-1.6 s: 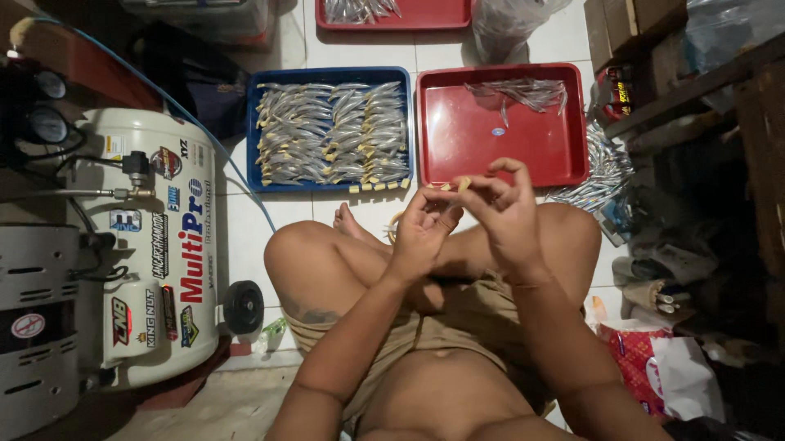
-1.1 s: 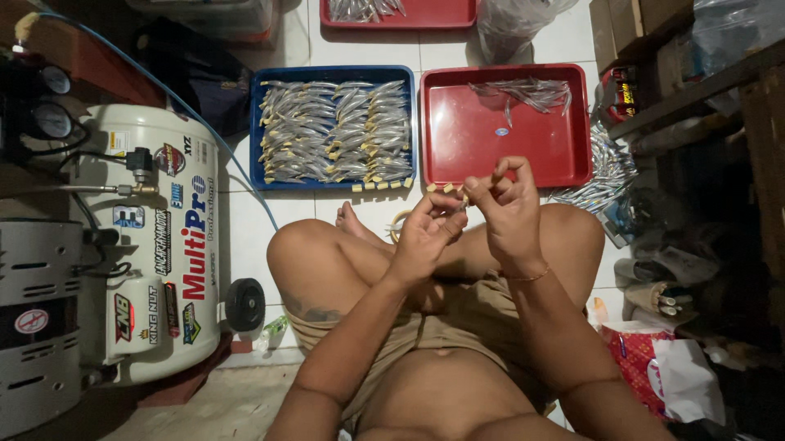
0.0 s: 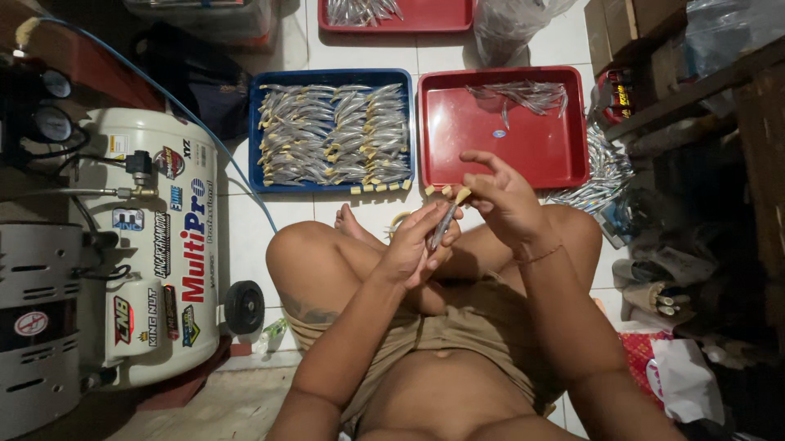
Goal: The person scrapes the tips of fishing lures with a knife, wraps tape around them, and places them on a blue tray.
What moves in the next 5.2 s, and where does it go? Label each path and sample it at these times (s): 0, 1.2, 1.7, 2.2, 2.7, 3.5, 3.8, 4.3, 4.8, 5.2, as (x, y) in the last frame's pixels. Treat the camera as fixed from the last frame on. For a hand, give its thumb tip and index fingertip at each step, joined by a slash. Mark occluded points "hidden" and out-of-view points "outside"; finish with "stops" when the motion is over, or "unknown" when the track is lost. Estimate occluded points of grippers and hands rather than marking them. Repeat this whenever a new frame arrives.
silver fishing lure: (443, 225) (437, 216) (428, 190) (280, 120) (276, 162) hidden hidden hidden hidden hidden
silver fishing lure: (505, 115) (505, 115) (505, 115) (505, 115) (500, 116) (428, 182) (414, 195) (416, 193) (427, 195) (432, 195)
piece of yellow masking tape: (462, 195) (440, 193) (425, 184) (329, 168) (262, 156) hidden hidden hidden hidden hidden
left hand: (443, 213)/(460, 219) (431, 199)/(440, 197) (411, 186)/(420, 181) (287, 113)/(289, 107) (260, 151)/(261, 150) (432, 172)/(436, 163) (418, 191)/(422, 189) (418, 187)/(424, 173) (436, 191)/(441, 181) (440, 194)/(447, 185)
right hand: (469, 186)/(468, 162) (446, 231)/(455, 205) (442, 213)/(456, 186) (500, 102)/(500, 82) (486, 124)/(490, 120) (436, 190)/(442, 181) (505, 186)/(505, 183) (589, 140)/(584, 142) (469, 183)/(500, 171) (473, 197)/(487, 182)

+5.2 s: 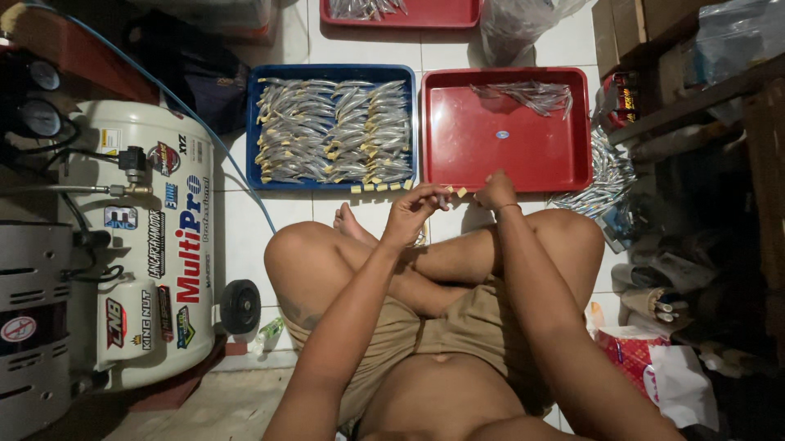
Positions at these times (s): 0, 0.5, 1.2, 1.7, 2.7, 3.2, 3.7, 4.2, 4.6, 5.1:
silver fishing lure: (435, 200) (438, 206) (460, 225) (464, 233) (472, 232) (453, 202) (466, 199) (459, 212) (464, 212) (474, 230)
piece of yellow masking tape: (477, 194) (477, 175) (471, 204) (474, 206) (486, 216) (453, 257) (453, 275) (445, 268) (442, 285) (447, 298)
small knife blade: hidden hidden hidden hidden hidden hidden hidden hidden (648, 193) (503, 221)
left hand: (445, 199)/(451, 190) (443, 201)/(446, 189) (458, 222)/(466, 214) (461, 227)/(470, 222) (475, 245)/(471, 227) (458, 215)/(452, 197) (471, 220)/(465, 197) (470, 209)/(474, 208) (466, 226)/(472, 202) (483, 239)/(486, 213)
right hand: (474, 199)/(489, 184) (468, 181)/(468, 165) (477, 201)/(479, 199) (481, 208)/(482, 201) (487, 220)/(487, 216) (468, 262)/(480, 229) (565, 221)/(559, 222) (596, 264)/(600, 267) (651, 213)/(648, 203) (501, 233)/(513, 218)

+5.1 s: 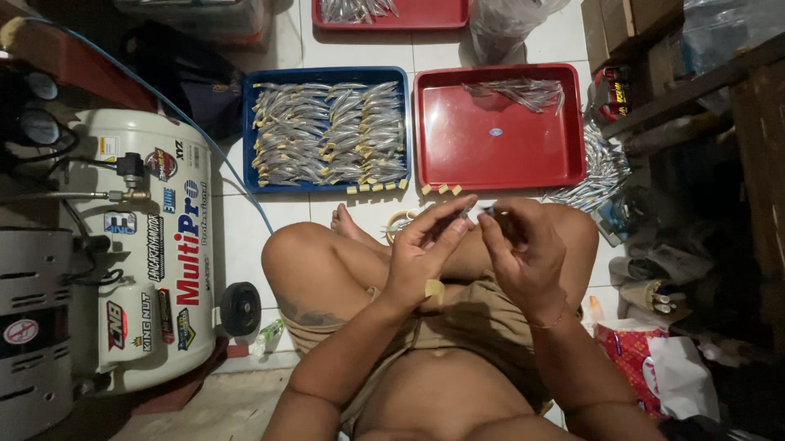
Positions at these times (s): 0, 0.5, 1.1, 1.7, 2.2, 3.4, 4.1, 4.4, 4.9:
silver fishing lure: (456, 220) (459, 221) (463, 221) (433, 220) (435, 213) (439, 205) (456, 230) (460, 239) (457, 243)
piece of yellow masking tape: (434, 289) (436, 292) (437, 290) (423, 268) (426, 256) (476, 241) (512, 195) (475, 203) (467, 213)
small knife blade: (488, 212) (481, 217) (480, 214) (632, 212) hidden hidden hidden hidden hidden
left hand: (468, 230)/(470, 204) (476, 234)/(479, 209) (471, 233)/(474, 212) (449, 221)/(449, 222) (428, 203)/(443, 204) (438, 199)/(446, 190) (451, 218)/(471, 223) (454, 225)/(473, 234) (456, 227)/(470, 237)
right hand: (487, 224)/(497, 209) (486, 225)/(483, 202) (486, 222)/(479, 204) (632, 204)/(632, 223) (593, 245)/(590, 254) (480, 254)/(475, 236) (512, 214)/(525, 188) (483, 211)/(487, 198) (464, 215)/(466, 203)

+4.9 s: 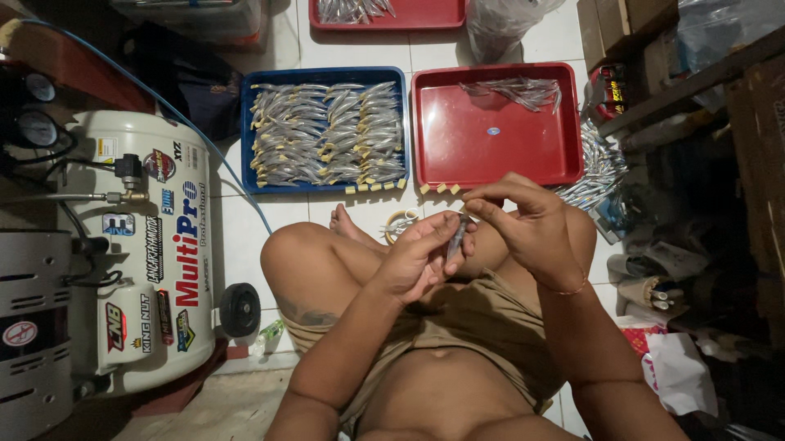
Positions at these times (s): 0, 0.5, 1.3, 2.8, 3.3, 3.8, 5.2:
silver fishing lure: (456, 240) (456, 238) (452, 243) (443, 219) stops
piece of yellow masking tape: (466, 209) (463, 211) (470, 222) (459, 193) (456, 192) (464, 201) (460, 197)
left hand: (456, 224)/(470, 234) (457, 224)/(468, 233) (457, 228)/(466, 235) (454, 223)/(450, 212) (459, 225)/(450, 216) (462, 233)/(458, 223) (458, 226)/(450, 213)
right hand: (463, 211)/(465, 200) (461, 210)/(462, 200) (472, 223)/(479, 210) (473, 215)/(469, 218) (465, 206)/(475, 213) (470, 212)/(491, 191) (466, 209)/(490, 187)

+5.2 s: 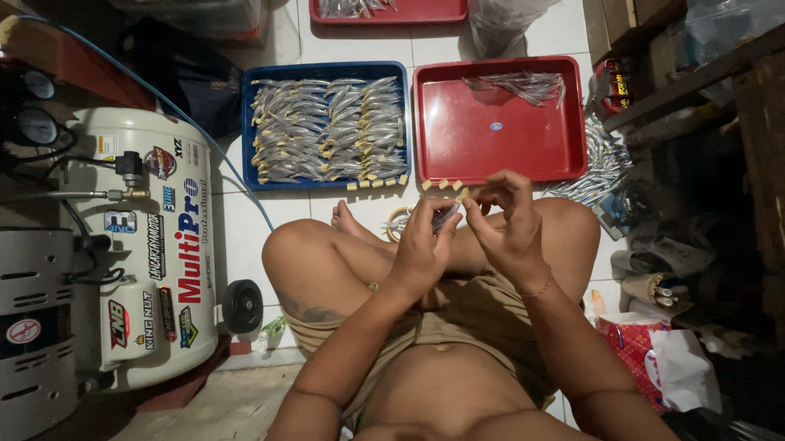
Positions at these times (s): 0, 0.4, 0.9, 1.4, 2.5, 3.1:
piece of yellow masking tape: (462, 195) (469, 199) (466, 196) (464, 189) (460, 190) (443, 181)
left hand: (460, 224)/(452, 211) (464, 229)/(459, 216) (462, 227)/(456, 214) (462, 219)/(455, 206) (440, 209)/(460, 209) (436, 194)/(446, 192)
right hand: (469, 207)/(493, 185) (472, 211)/(505, 193) (464, 211)/(491, 174) (474, 192)/(495, 167) (466, 183)/(460, 189) (453, 202)/(444, 203)

